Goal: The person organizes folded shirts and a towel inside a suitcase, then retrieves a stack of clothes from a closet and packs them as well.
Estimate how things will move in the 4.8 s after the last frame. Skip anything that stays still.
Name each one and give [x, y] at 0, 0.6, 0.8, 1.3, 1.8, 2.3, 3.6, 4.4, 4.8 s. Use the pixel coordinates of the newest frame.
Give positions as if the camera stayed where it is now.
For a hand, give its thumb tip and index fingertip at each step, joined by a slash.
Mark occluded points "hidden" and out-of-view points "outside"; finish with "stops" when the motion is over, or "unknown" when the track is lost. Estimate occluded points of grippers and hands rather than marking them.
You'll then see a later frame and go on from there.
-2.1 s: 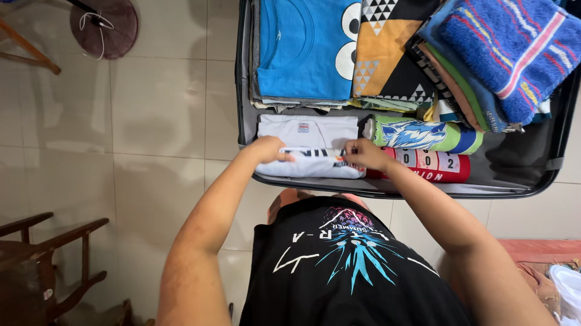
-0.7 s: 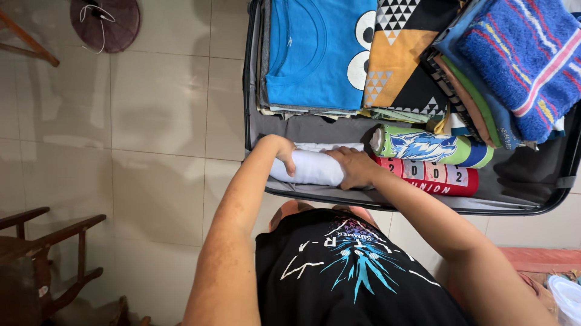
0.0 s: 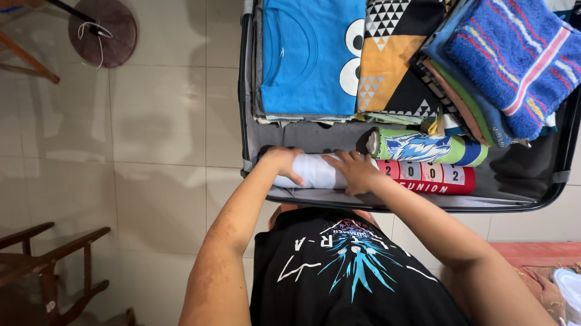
rolled green wolf-print shirt: [428, 148] [428, 148] [426, 146] [422, 144] [325, 134] [310, 139] [316, 136] stops
blue striped towel: [517, 56] [517, 56] [517, 56] [517, 56] [517, 56] [517, 56] [529, 44] [298, 40] [310, 45]
light blue and green shirt bundle: [468, 95] [468, 95] [468, 95] [468, 95] [468, 95] [468, 95] [468, 95] [468, 95] [515, 51]
left hand: [300, 187]/[301, 152] [325, 189]/[329, 153] [327, 188]/[328, 153] [325, 183]/[315, 150] [298, 182]/[287, 153] [289, 186]/[301, 134] [486, 83]/[458, 73] [284, 72]/[270, 67] [421, 91]/[447, 50]
right hand: [351, 195]/[324, 157] [354, 186]/[340, 156] [419, 166]/[415, 129] [404, 159]/[397, 128] [308, 149]/[299, 120] [325, 159]/[311, 124] [512, 84]/[522, 71] [448, 96]/[465, 60] [478, 110]/[507, 76]

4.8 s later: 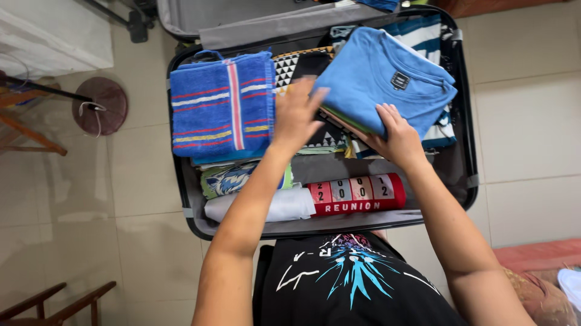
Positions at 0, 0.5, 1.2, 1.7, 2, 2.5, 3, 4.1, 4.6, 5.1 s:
light blue and green shirt bundle: [384, 83] [388, 82] [385, 105] [387, 103] [387, 98] [387, 76] [390, 66] [307, 185] [337, 175] [337, 174]
left hand: [318, 127]/[322, 93] [350, 95]/[368, 88] [353, 96]/[348, 77] [359, 122]/[384, 89] [363, 118]/[378, 86] [363, 93]/[372, 60] [390, 100]/[368, 87] [293, 180]/[305, 161] [313, 196]/[309, 155] [318, 184]/[306, 163]
right hand: [370, 135]/[381, 105] [379, 135]/[390, 106] [423, 125]/[421, 119] [423, 119]/[431, 106] [389, 122]/[398, 88] [390, 103]/[384, 63] [389, 96]/[388, 51] [345, 213]/[316, 202] [364, 195]/[358, 164] [359, 188]/[350, 162]

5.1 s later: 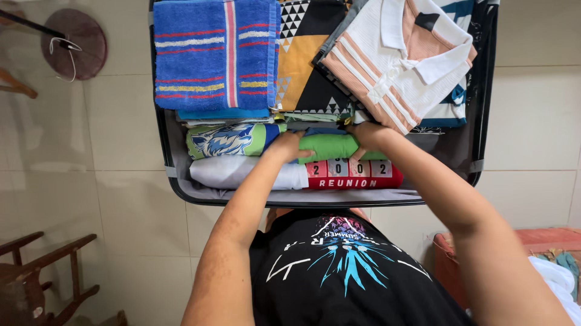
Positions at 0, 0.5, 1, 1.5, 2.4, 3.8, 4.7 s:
peach-white polo and gray shirt bundle: [399, 63] [399, 63] [399, 63] [399, 63] [403, 41] [397, 61] [402, 49]
left hand: [313, 155]/[302, 132] [318, 146]/[310, 123] [329, 180]/[336, 140] [326, 188]/[335, 144] [344, 62]/[359, 51] [357, 98]/[372, 87] [381, 92]/[403, 36]
right hand: [355, 163]/[349, 135] [365, 145]/[364, 131] [359, 185]/[350, 151] [361, 184]/[351, 157] [396, 99]/[393, 77] [421, 113]/[416, 98] [399, 82]/[404, 40]

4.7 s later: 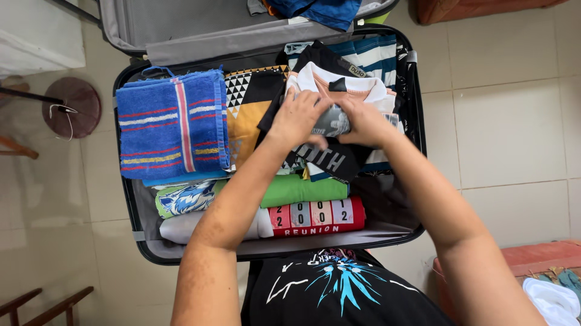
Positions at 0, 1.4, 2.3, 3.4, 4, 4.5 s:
peach-white polo and gray shirt bundle: [338, 107] [334, 86] [213, 215] [170, 246] [188, 241] [182, 237]
left hand: [323, 147]/[329, 101] [309, 117]/[323, 113] [204, 203]/[215, 195] [181, 262]/[167, 221] [190, 221]/[189, 215] [197, 253]/[198, 215]
right hand: [340, 136]/[336, 100] [332, 112]/[334, 73] [206, 238]/[198, 199] [197, 253]/[186, 217] [210, 243]/[221, 212] [205, 249]/[205, 214]

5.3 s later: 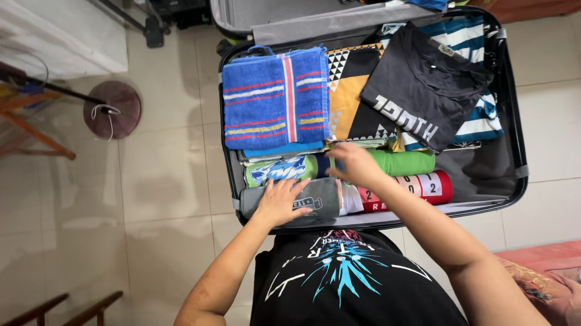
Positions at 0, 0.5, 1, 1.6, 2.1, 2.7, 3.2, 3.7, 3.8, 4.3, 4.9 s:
blue striped towel: [276, 99] [276, 99] [276, 98] [377, 116] [485, 68] [437, 89] [451, 74] [449, 107] [445, 101] [445, 78] [448, 67]
black printed T-shirt: [425, 87] [425, 87] [425, 87] [425, 87] [425, 87] [425, 87] [432, 114] [448, 151] [445, 140] [434, 109] [435, 94]
left hand: [309, 212]/[307, 179] [304, 153]/[302, 127] [298, 128]/[307, 102] [379, 147]/[402, 126] [411, 100]/[436, 85] [397, 131]/[417, 111] [417, 99]/[434, 87] [403, 144]/[423, 133] [411, 136]/[420, 121] [404, 95]/[392, 99] [413, 109]/[423, 80]
right hand: [326, 178]/[326, 158] [404, 124]/[409, 97] [400, 132]/[401, 108] [407, 114]/[395, 111] [504, 100]/[493, 76] [451, 119]/[496, 97] [450, 119]/[447, 96] [476, 151]/[473, 139] [474, 141]/[469, 133] [450, 127]/[455, 101] [448, 113]/[441, 81]

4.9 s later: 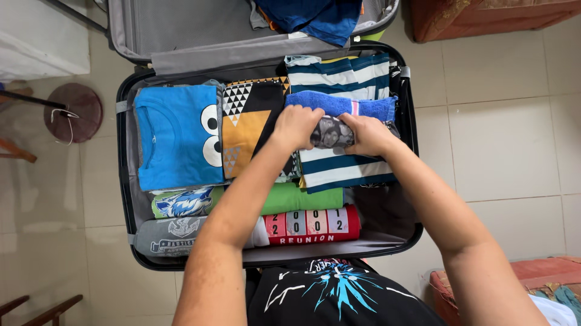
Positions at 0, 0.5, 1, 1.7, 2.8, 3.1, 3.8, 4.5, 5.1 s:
blue striped towel: [343, 106] [385, 99] [265, 113] [142, 124] hidden hidden hidden hidden hidden
black printed T-shirt: [332, 132] [345, 104] [303, 161] [216, 155] [210, 201] [212, 198] stops
left hand: [311, 146]/[320, 117] [324, 117]/[290, 79] [288, 173]/[297, 150] [163, 183]/[139, 164] [173, 183]/[174, 191] [166, 180]/[166, 185] [168, 192]/[180, 188] [179, 175]/[168, 152] [174, 196]/[191, 203]
right hand: [344, 152]/[338, 119] [338, 126]/[348, 95] [295, 192]/[296, 165] [191, 187]/[191, 153] [185, 204]/[205, 186] [206, 178]/[221, 184] [166, 248]/[170, 197] [158, 261]/[149, 215] [164, 262]/[148, 223]

